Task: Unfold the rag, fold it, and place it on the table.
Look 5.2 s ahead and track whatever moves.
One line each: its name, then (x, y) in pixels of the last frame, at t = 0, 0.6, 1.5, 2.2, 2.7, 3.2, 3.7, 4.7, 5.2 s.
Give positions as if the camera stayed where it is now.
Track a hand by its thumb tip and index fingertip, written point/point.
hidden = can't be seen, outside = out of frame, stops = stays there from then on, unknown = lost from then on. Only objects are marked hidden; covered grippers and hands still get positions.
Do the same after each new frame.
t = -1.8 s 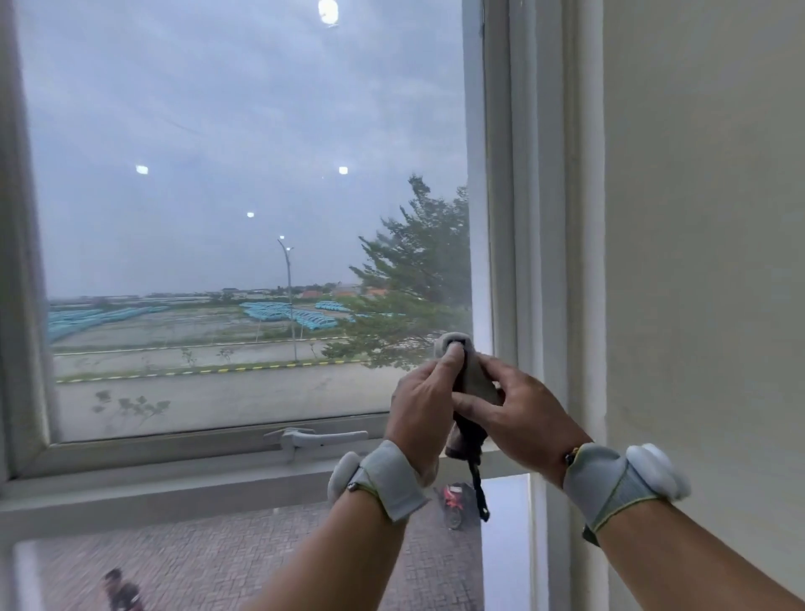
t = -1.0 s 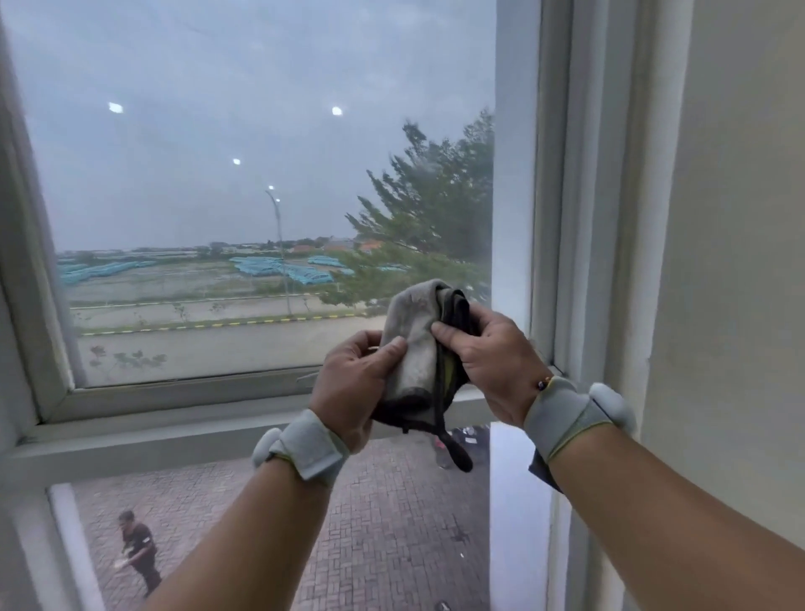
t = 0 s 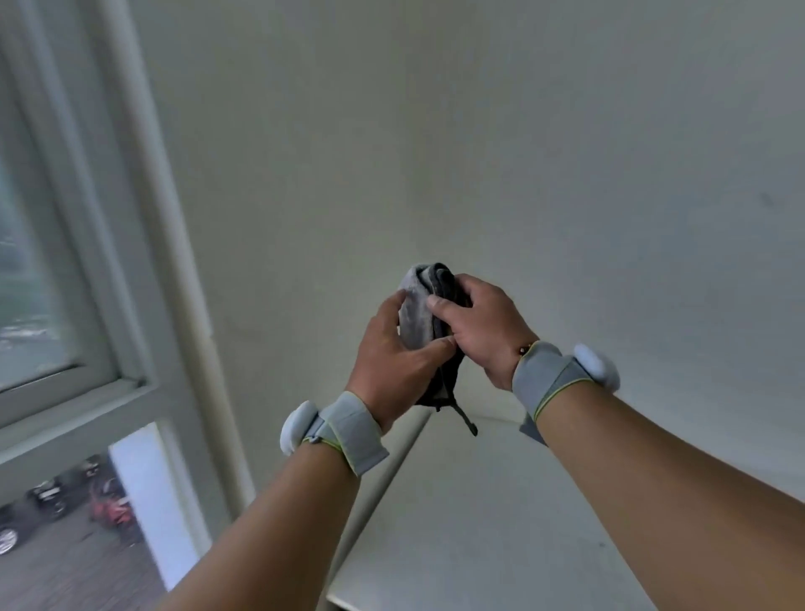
grey and yellow rag: (431, 334) (606, 302) (601, 372) (594, 508) (591, 556) (590, 537) (593, 537) (591, 549) (597, 546)
left hand: (465, 339)/(415, 288) (632, 301)/(626, 280) (583, 341)/(589, 356) (567, 464)/(563, 481) (562, 495)/(560, 503) (549, 468)/(548, 471) (542, 466)/(542, 468) (544, 472)/(545, 473) (529, 475)/(533, 476)
right hand: (430, 293)/(425, 290) (595, 272)/(588, 271) (635, 344)/(627, 333) (640, 496)/(611, 478) (636, 518)/(622, 521) (643, 488)/(630, 489) (647, 480)/(637, 482) (620, 521)/(617, 513) (629, 517)/(624, 523)

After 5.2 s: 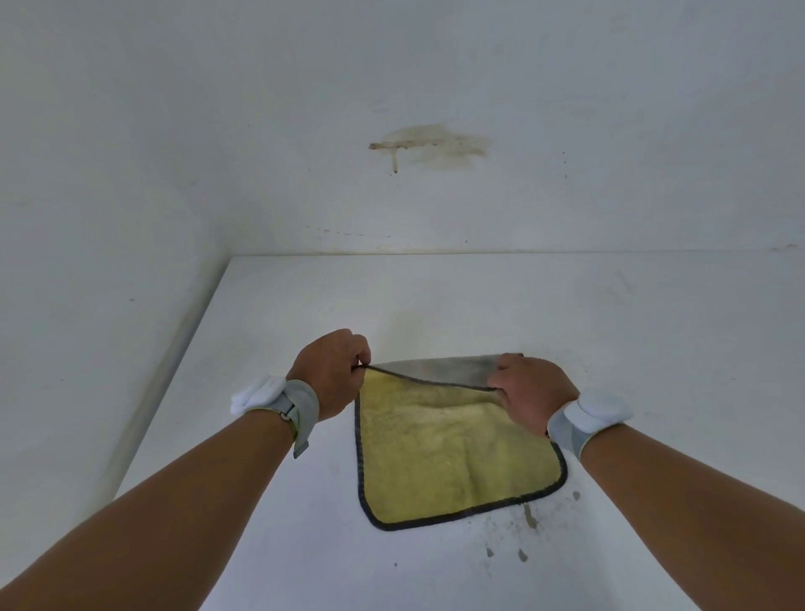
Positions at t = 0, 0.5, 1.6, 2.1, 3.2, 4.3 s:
grey and yellow rag: (453, 437) (455, 438) (452, 441) (452, 444) (452, 462) (458, 491)
left hand: (357, 363)/(364, 361) (355, 457)/(367, 453) (398, 376)/(396, 345) (379, 383)/(375, 384) (385, 433)/(380, 429) (458, 467)/(439, 467)
right hand: (496, 380)/(488, 382) (524, 401)/(517, 403) (494, 361)/(477, 340) (510, 361)/(501, 367) (521, 410)/(513, 415) (489, 510)/(486, 454)

